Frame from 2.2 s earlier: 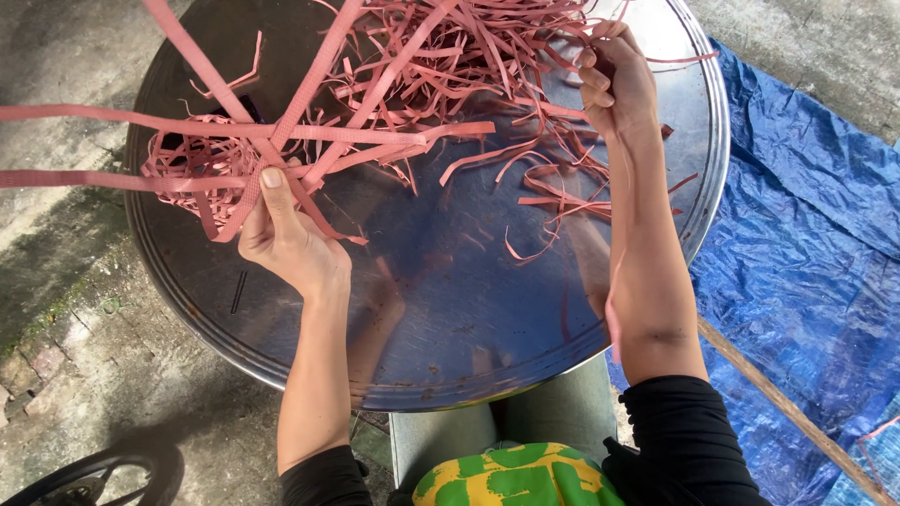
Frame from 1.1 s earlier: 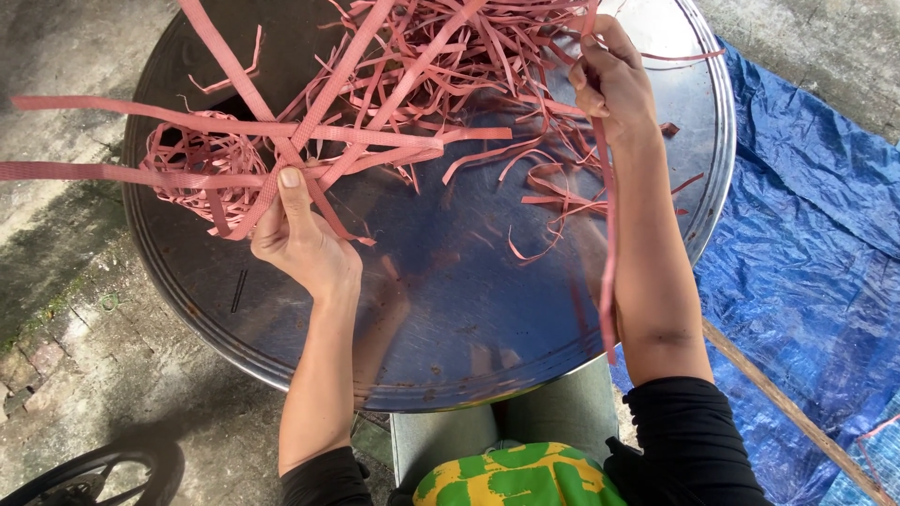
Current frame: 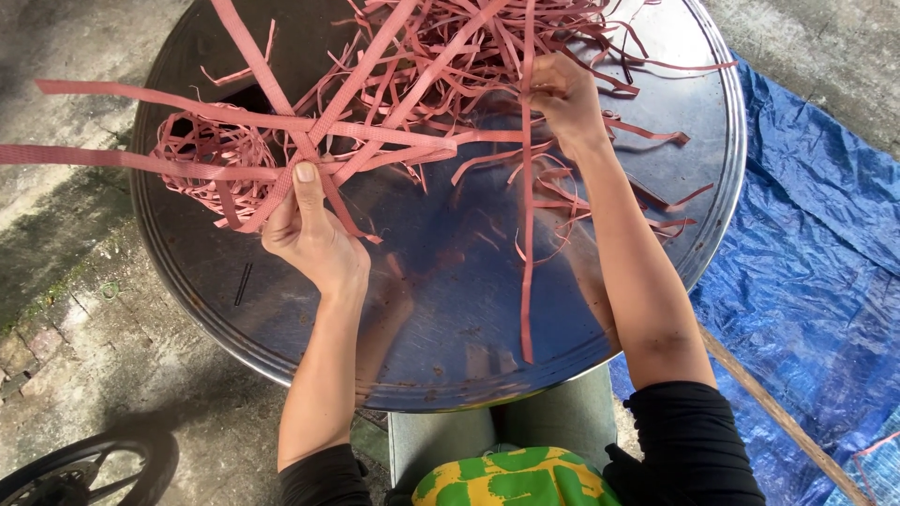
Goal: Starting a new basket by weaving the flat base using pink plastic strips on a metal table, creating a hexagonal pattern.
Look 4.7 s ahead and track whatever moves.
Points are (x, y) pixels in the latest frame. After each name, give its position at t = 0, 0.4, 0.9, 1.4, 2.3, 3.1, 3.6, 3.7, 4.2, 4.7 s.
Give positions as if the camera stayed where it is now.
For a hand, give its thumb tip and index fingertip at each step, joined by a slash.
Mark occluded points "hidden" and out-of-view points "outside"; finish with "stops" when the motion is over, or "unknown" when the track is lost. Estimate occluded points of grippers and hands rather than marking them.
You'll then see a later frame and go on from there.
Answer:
woven base of crossed pink strips: (305, 146) (302, 148) (305, 145) (314, 148) (332, 145) (358, 155) (312, 153) (324, 152) (300, 150) (378, 158)
long pink plastic strip: (526, 126) (503, 133) (511, 140) (517, 114) (653, 49) (634, 61) (550, 85) (513, 94) (576, 105) hidden
pink plastic strip: (256, 119) (251, 121) (259, 118) (268, 118) (296, 114) (324, 123) (269, 124) (282, 123) (262, 120) (331, 123)
left hand: (301, 169)/(319, 230) (297, 172)/(312, 233) (305, 179)/(316, 178) (312, 177)/(320, 175) (327, 167)/(338, 171) (351, 175)/(359, 185) (308, 176)/(331, 205) (320, 183)/(327, 192) (297, 171)/(322, 187) (370, 181)/(371, 173)
right hand: (527, 102)/(520, 75) (536, 84)/(541, 47) (514, 178)/(528, 190) (522, 162)/(526, 161) (640, 64)/(638, 73) (620, 91)/(612, 88) (548, 125)/(539, 128) (523, 139)/(512, 140) (585, 107)/(574, 112) (481, 162)/(491, 159)

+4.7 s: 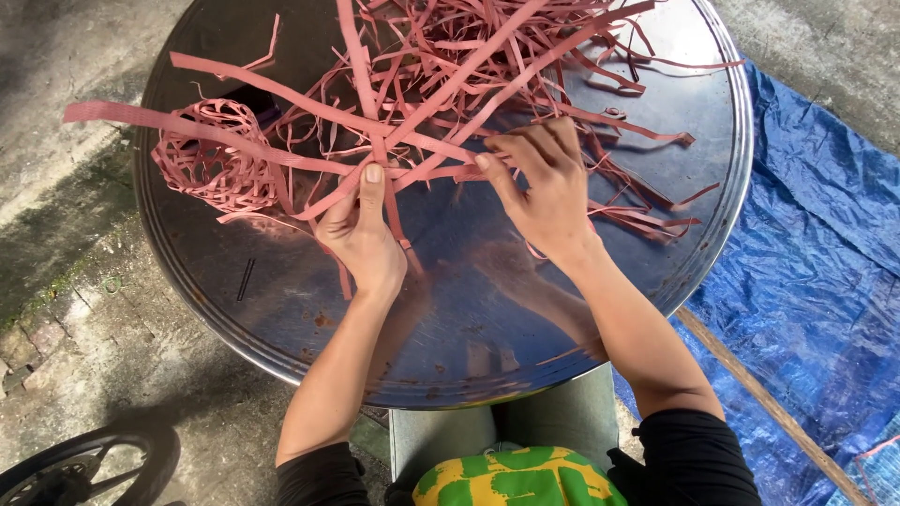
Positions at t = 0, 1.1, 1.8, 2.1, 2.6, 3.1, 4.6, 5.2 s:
woven base of crossed pink strips: (378, 150) (334, 139) (346, 137) (336, 138) (343, 141) (352, 148) (353, 142) (359, 145)
pink plastic strip: (332, 114) (725, 26) (381, 60) (309, 104) (387, 87) (387, 55) (327, 84) (318, 105)
left hand: (370, 173)/(371, 165) (327, 158)/(331, 151) (341, 160)/(339, 150) (330, 153)/(347, 160) (335, 158)/(353, 171) (352, 167)/(353, 161) (345, 163)/(346, 156) (353, 166)/(353, 160)
right hand: (481, 154)/(492, 152) (710, 82)/(708, 60) (473, 122)/(456, 124) (411, 132)/(400, 111) (495, 5)/(462, 32) (498, 2)/(472, 21) (418, 164)/(412, 166) (432, 151)/(422, 159)

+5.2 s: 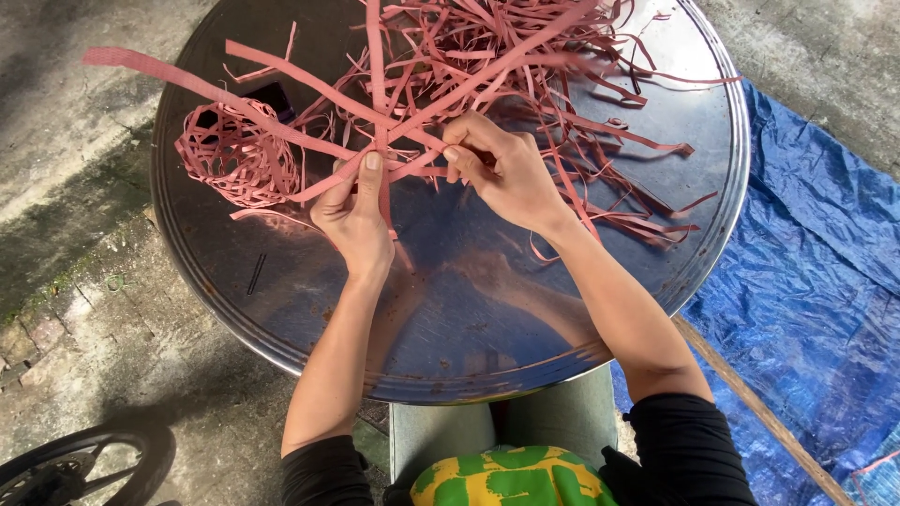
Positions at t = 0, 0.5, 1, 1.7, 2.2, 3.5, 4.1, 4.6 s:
woven base of crossed pink strips: (381, 142) (400, 142) (401, 144) (403, 143) (389, 142) stops
pink plastic strip: (345, 103) (360, 108) (362, 99) (360, 113) (347, 115) (352, 119) (354, 102) (349, 103)
left hand: (373, 162)/(373, 156) (395, 167)/(392, 159) (391, 176)/(395, 174) (390, 177)/(389, 171) (383, 175)/(382, 168) (382, 165)/(382, 160) (383, 161)/(380, 154) (375, 164)/(372, 155)
right hand: (450, 149)/(441, 156) (449, 128)/(435, 128) (444, 136)/(432, 137) (445, 134)/(434, 135) (426, 164)/(430, 129) (423, 150)/(433, 119) (440, 143)/(438, 130) (440, 139)/(428, 131)

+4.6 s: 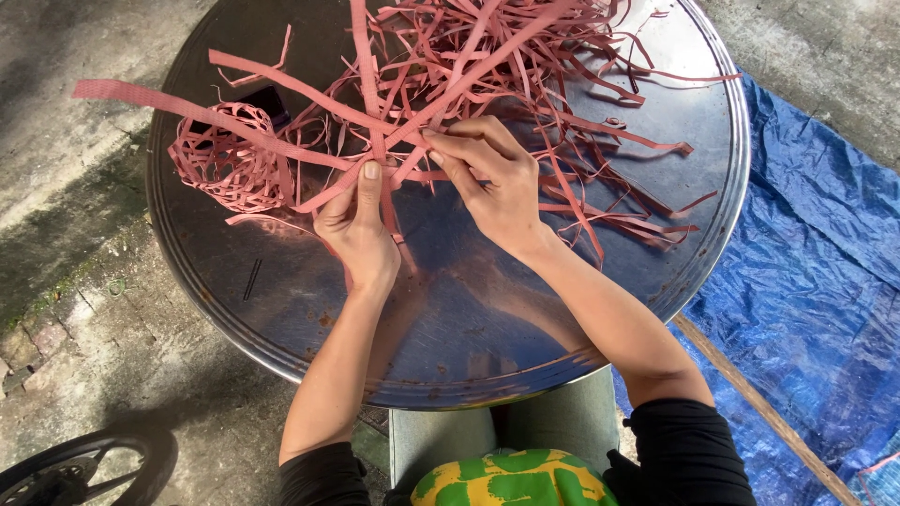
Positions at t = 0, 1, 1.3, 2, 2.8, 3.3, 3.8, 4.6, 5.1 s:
woven base of crossed pink strips: (378, 148) (299, 138) (300, 138) (311, 135) (332, 137) (326, 137) (320, 138) (323, 139) (345, 139)
long pink plastic strip: (548, 145) (546, 135) (563, 132) (775, 48) (457, 57) (412, 76) (342, 109) (343, 99) (367, 99)
pink plastic strip: (343, 111) (284, 107) (287, 107) (297, 105) (328, 108) (323, 103) (322, 101) (330, 101) (350, 99)
left hand: (371, 170)/(368, 162) (289, 156)/(296, 149) (292, 157)/(303, 158) (303, 155)/(325, 174) (325, 157)/(349, 185) (320, 158)/(334, 157) (309, 162)/(321, 159) (315, 157)/(317, 151) (338, 167)/(342, 163)
right hand: (436, 146)/(423, 138) (561, 207)/(581, 196) (590, 182)/(599, 193) (734, 75)/(729, 70) (484, 109)/(481, 119) (465, 146)/(445, 155) (424, 176)/(408, 176) (415, 177)/(400, 173) (420, 171)/(438, 190)

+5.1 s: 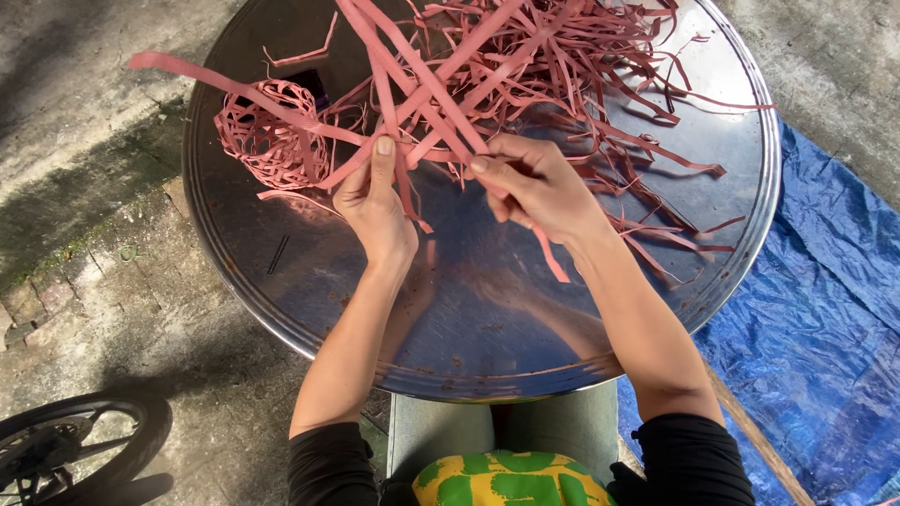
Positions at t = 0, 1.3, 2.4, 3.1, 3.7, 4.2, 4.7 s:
woven base of crossed pink strips: (392, 126) (406, 132) (401, 129) (397, 129) (401, 126) (428, 152) (386, 176)
long pink plastic strip: (432, 87) (550, 65) (429, 80) (419, 83) (630, 83) (313, 207) (365, 180)
pink plastic strip: (408, 87) (396, 102) (404, 89) (402, 89) (417, 95) (436, 119) (404, 150)
left hand: (383, 154)/(386, 150) (395, 155)/(401, 152) (390, 158)/(395, 155) (389, 146)/(393, 145) (396, 145)/(397, 139) (424, 168)/(434, 168) (377, 188)/(395, 200)
right hand: (471, 164)/(486, 185) (551, 135)/(513, 148) (471, 177)/(445, 190) (467, 180)/(443, 201) (593, 173)/(570, 176) (467, 215)/(464, 209) (461, 263)/(453, 250)

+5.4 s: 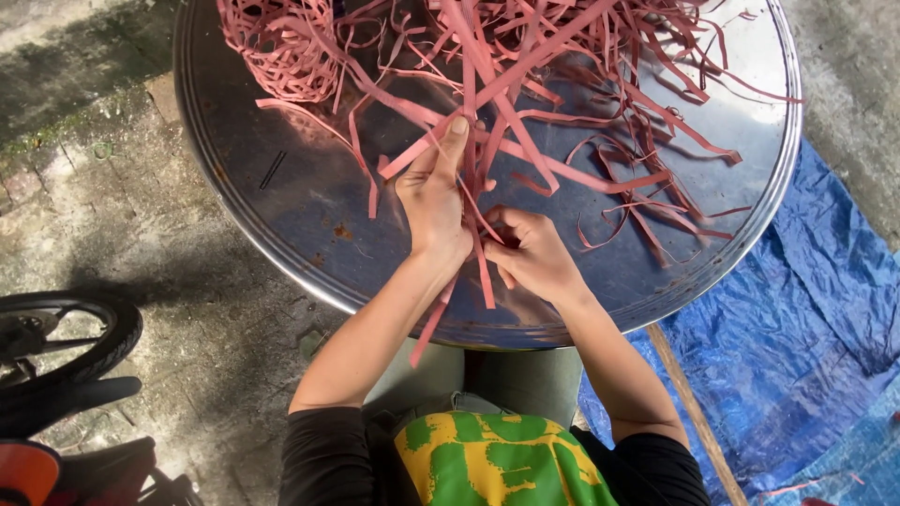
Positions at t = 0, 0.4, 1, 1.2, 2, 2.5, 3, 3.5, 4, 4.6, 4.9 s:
woven base of crossed pink strips: (468, 115) (457, 164) (454, 180) (454, 183) (457, 192) (463, 199) (458, 210) (458, 214) (466, 216) (474, 216) (474, 218)
long pink plastic strip: (453, 171) (453, 182) (438, 209) (418, 217) (389, 208) (412, 219) (396, 216) (413, 215) (420, 212) (425, 219) (450, 199)
pink plastic strip: (492, 84) (478, 136) (462, 146) (464, 150) (462, 162) (470, 171) (462, 184) (460, 186) (463, 192) (468, 199) (466, 201)
left hand: (466, 124)/(472, 132) (452, 166)/(457, 173) (447, 190)/(451, 196) (448, 196)/(453, 200) (452, 199)/(454, 199) (460, 202)/(463, 208) (449, 218)/(459, 221) (474, 274)/(455, 242) (490, 274)/(472, 228) (481, 275)/(473, 229) (480, 276)/(471, 225)
right hand: (486, 249)/(476, 239) (469, 271)/(476, 283) (479, 266)/(487, 286) (476, 269)/(485, 264) (494, 253)/(480, 208) (491, 250)/(478, 230) (485, 252)/(476, 236) (493, 256)/(486, 230) (496, 263)/(496, 237) (493, 268)/(494, 245) (520, 234)/(517, 217)

